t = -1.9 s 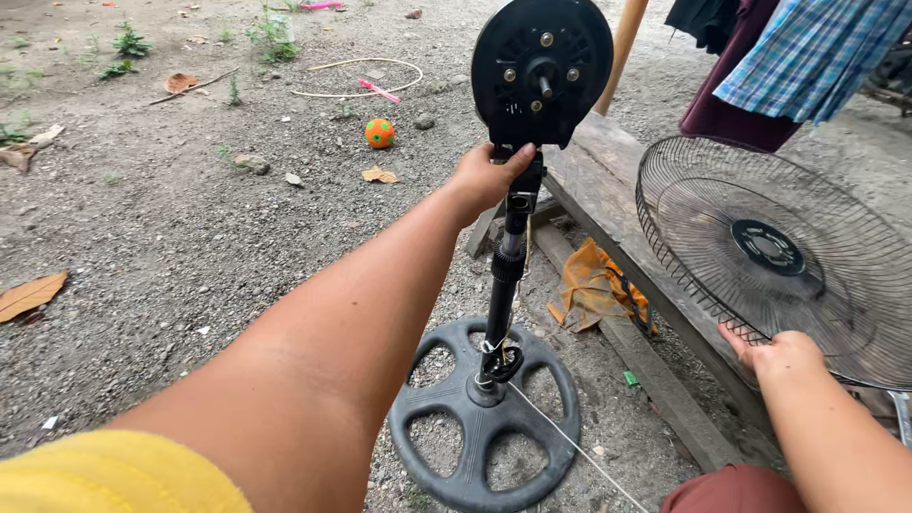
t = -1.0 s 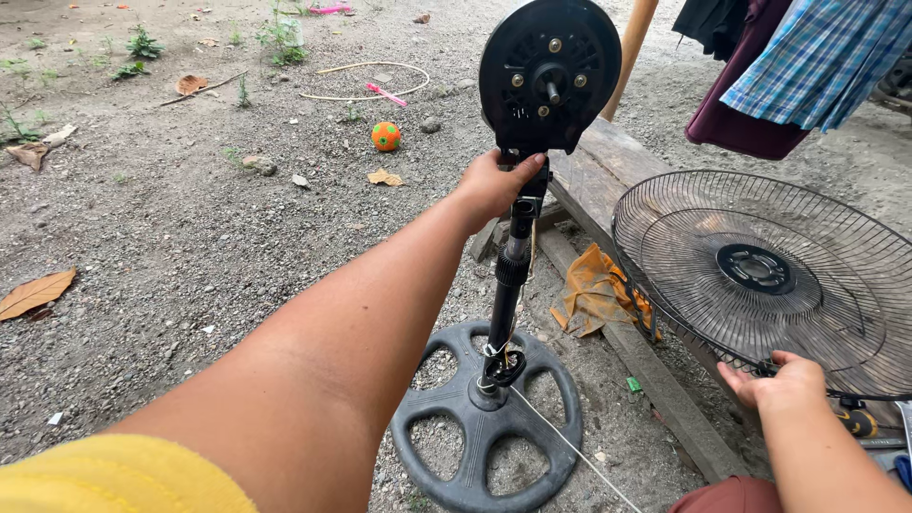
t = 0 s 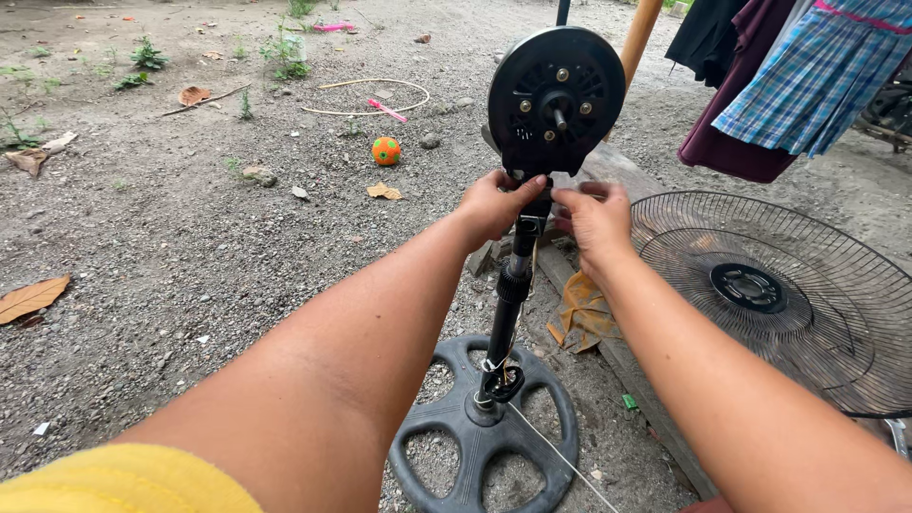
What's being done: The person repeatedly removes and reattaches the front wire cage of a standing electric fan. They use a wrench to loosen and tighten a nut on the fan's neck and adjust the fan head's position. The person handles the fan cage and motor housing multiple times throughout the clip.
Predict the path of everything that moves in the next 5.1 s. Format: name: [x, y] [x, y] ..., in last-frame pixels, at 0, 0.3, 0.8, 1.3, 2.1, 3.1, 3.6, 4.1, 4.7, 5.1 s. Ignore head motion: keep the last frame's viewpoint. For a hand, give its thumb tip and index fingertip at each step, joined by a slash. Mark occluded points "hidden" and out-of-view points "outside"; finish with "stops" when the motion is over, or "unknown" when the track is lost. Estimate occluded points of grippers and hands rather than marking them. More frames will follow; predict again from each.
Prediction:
left hand: [543, 180]/[517, 193] [543, 181]/[517, 191] [546, 176]/[519, 191] [547, 181]/[519, 193] [542, 173]/[522, 177] [527, 50]/[526, 83] [545, 40]/[537, 65] [543, 24]/[541, 50] [537, 14]/[518, 75] [531, 20]/[544, 81]
right hand: [556, 188]/[575, 181] [552, 177]/[554, 184] [556, 195]/[551, 198] [558, 183]/[546, 203] [554, 187]/[553, 201] [554, 175]/[551, 200] [551, 176]/[549, 197] [613, 51]/[600, 51] [591, 50]/[576, 97] [597, 47]/[574, 94]

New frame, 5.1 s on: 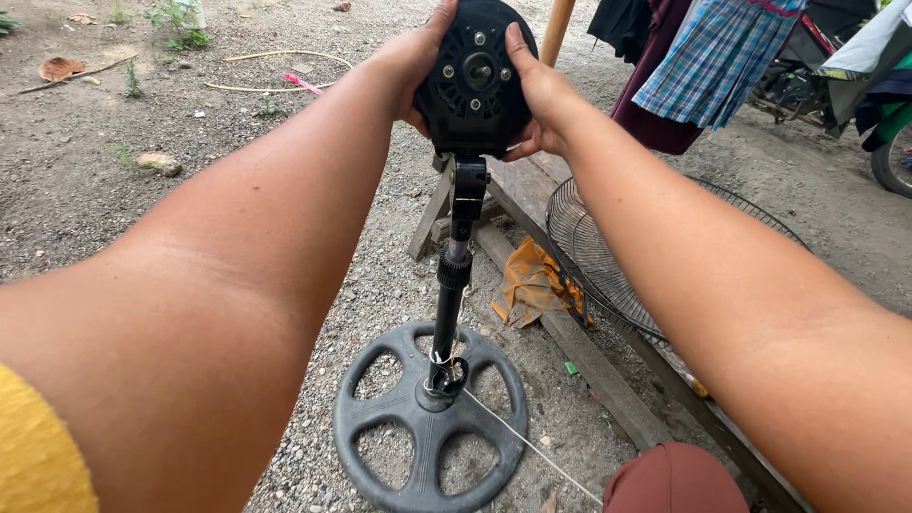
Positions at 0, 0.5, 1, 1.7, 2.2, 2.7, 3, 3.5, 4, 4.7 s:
round black wire fan cage: [667, 262] [667, 262] [667, 262] [688, 227] [793, 21] [466, 94] [461, 88] [461, 90] [748, 50] [660, 240]
left hand: outside/[467, 62] [403, 41]/[407, 82] [469, 178]/[451, 193] [533, 223]/[507, 245] outside [278, 191]/[292, 194] [289, 200]/[300, 204] [282, 199]/[298, 211] [481, 133]/[463, 120] [415, 29]/[408, 81]
right hand: [515, 26]/[499, 76] [536, 83]/[529, 121] [616, 257]/[611, 270] [689, 305]/[670, 310] [677, 249]/[702, 196] [545, 295]/[553, 241] [544, 284]/[553, 235] [545, 288]/[553, 237] [712, 300]/[712, 252] [674, 316]/[668, 317]

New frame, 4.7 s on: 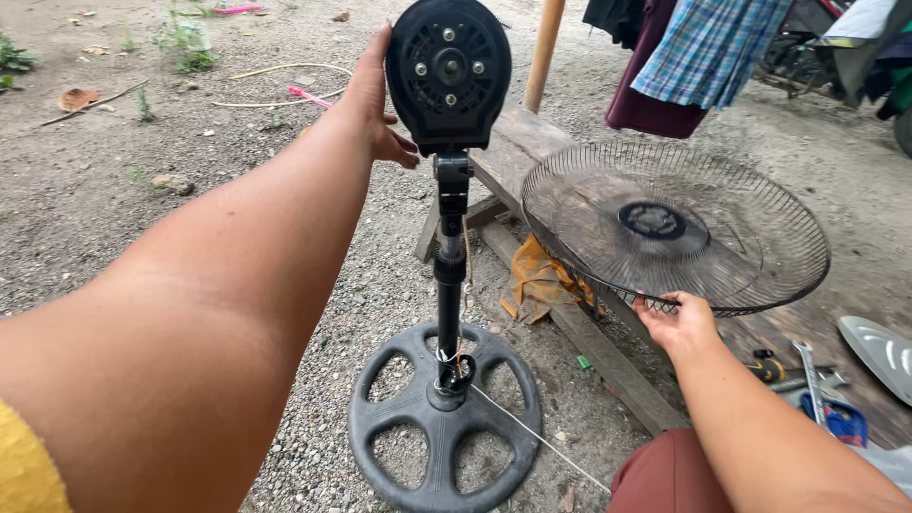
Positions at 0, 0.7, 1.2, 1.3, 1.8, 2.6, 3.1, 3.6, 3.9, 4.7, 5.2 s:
round black wire fan cage: [653, 222] [642, 229] [642, 229] [642, 229] [642, 229] [642, 229] [646, 221] [735, 146] outside [430, 90] [444, 92]
black standing fan motor head: [449, 68] [456, 72] [448, 77] [451, 80] [446, 80] [450, 90] stops
left hand: [382, 25]/[383, 79] [399, 27]/[471, 70] [386, 21]/[463, 46] [393, 26]/[459, 38] [393, 8]/[462, 51] [370, 22]/[451, 66] [425, 239]/[440, 267] [603, 210]/[566, 222] [613, 158]/[480, 124] [272, 214]/[282, 219] [302, 205]/[307, 209]
right hand: [671, 298]/[665, 300] outside/[472, 75] [512, 15]/[485, 7] [522, 27]/outside [512, 21]/[470, 46] [576, 78]/[573, 90] [644, 292]/[634, 295] [685, 349]/[694, 321] [745, 370]/[782, 322] [518, 279]/[528, 232] [531, 273]/[542, 231]

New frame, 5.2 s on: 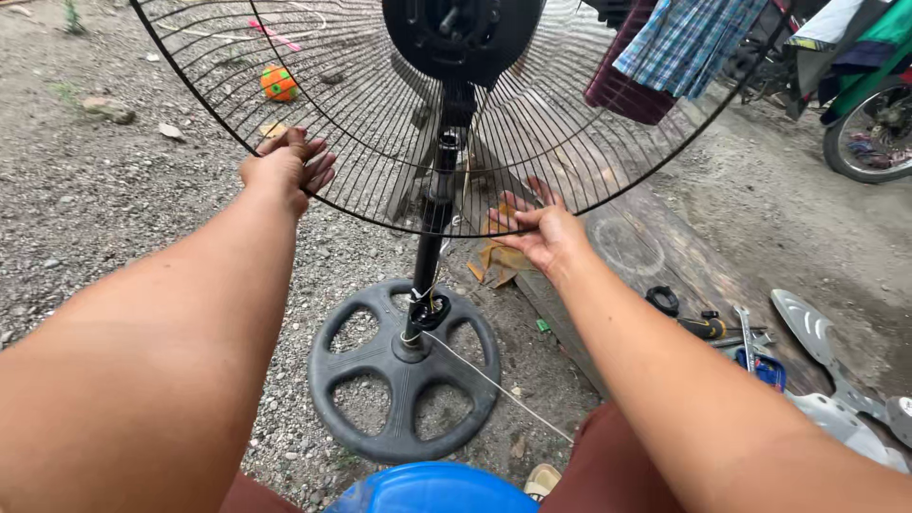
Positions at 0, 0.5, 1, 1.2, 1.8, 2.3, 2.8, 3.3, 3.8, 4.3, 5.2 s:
round black wire fan cage: [459, 20] [451, 27] [450, 23] [446, 22] [446, 17] [435, 33] outside [712, 203] [679, 212] stops
black standing fan motor head: [462, 23] [462, 23] [462, 23] [462, 23] [462, 23] [462, 23] [462, 23] [462, 23] [462, 23] [480, 3] [478, 9]
left hand: [295, 129]/[299, 134] [304, 122]/[297, 127] [300, 113]/[296, 125] [298, 113]/[297, 124] [316, 117]/[322, 126] [295, 171]/[302, 176] [601, 121]/[568, 109] [367, 104]/[367, 115] outside outside outside/[434, 17]
right hand: [519, 216]/[530, 181] [513, 225]/[524, 192] [520, 208]/[517, 193] [520, 211]/[519, 196] [531, 214]/[537, 203] [554, 230]/[555, 211] [735, 301]/[756, 278] [700, 276]/[682, 272] [639, 239]/[631, 252] [493, 0]/outside outside

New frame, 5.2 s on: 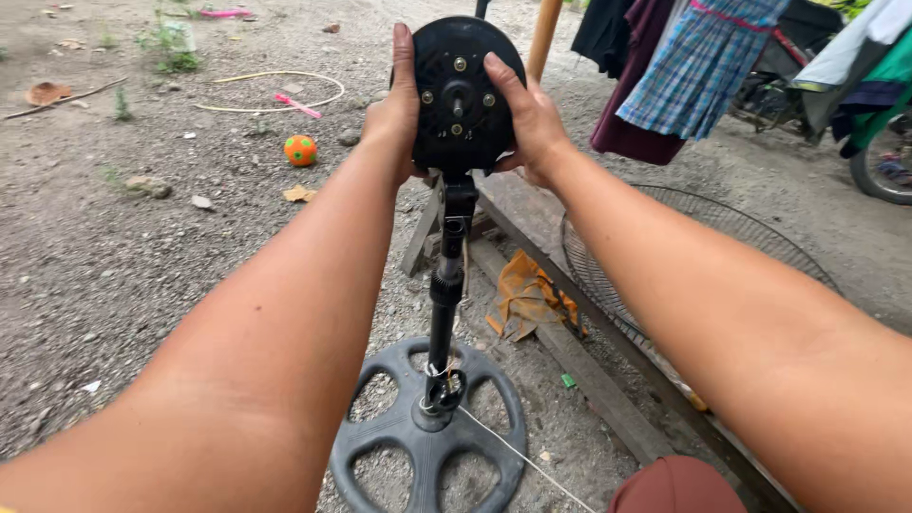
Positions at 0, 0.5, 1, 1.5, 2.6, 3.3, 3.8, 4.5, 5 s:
round black wire fan cage: [681, 271] [681, 271] [681, 271] [738, 227] [425, 103] [432, 97] [438, 101] [435, 100] [433, 107]
black standing fan motor head: [460, 95] [441, 92] [435, 100] stops
left hand: [397, 34]/[421, 100] [358, 52]/[400, 79] [454, 264]/[460, 292] [591, 235]/[565, 257] [242, 251]/[274, 250] [284, 250]/[309, 246] [231, 206]/[217, 219] [221, 202]/[241, 204] [231, 206]/[256, 215]
right hand: [492, 61]/[488, 78] [498, 72]/[481, 86] [661, 335]/[635, 357] [687, 334]/[670, 323] [480, 323]/[484, 278] [500, 281]/[501, 266] [538, 272]/[536, 256] [568, 250]/[563, 233] [603, 214]/[605, 188]

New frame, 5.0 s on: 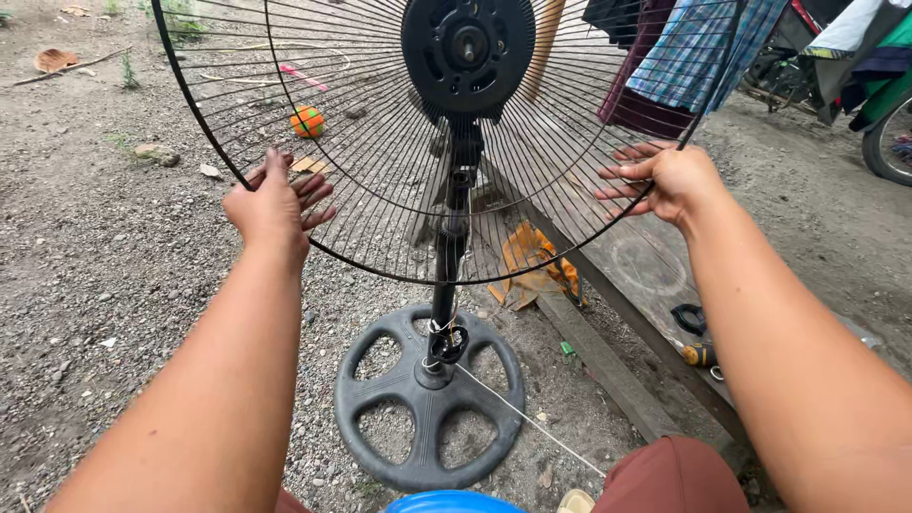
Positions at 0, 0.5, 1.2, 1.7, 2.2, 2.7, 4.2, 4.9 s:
left hand: [269, 146]/[290, 157] [280, 168]/[305, 178] [294, 145]/[304, 155] [292, 147]/[295, 158] [287, 144]/[290, 161] [285, 145]/[291, 162] [470, 165]/[470, 83] [472, 163]/[469, 79]
right hand: [626, 169]/[630, 145] [642, 157]/[639, 134] [647, 119]/[649, 112] [638, 115]/[644, 122] [584, 150]/[661, 108] [463, 94]/[532, 63] [536, 185]/[560, 160] [537, 225]/[516, 235]

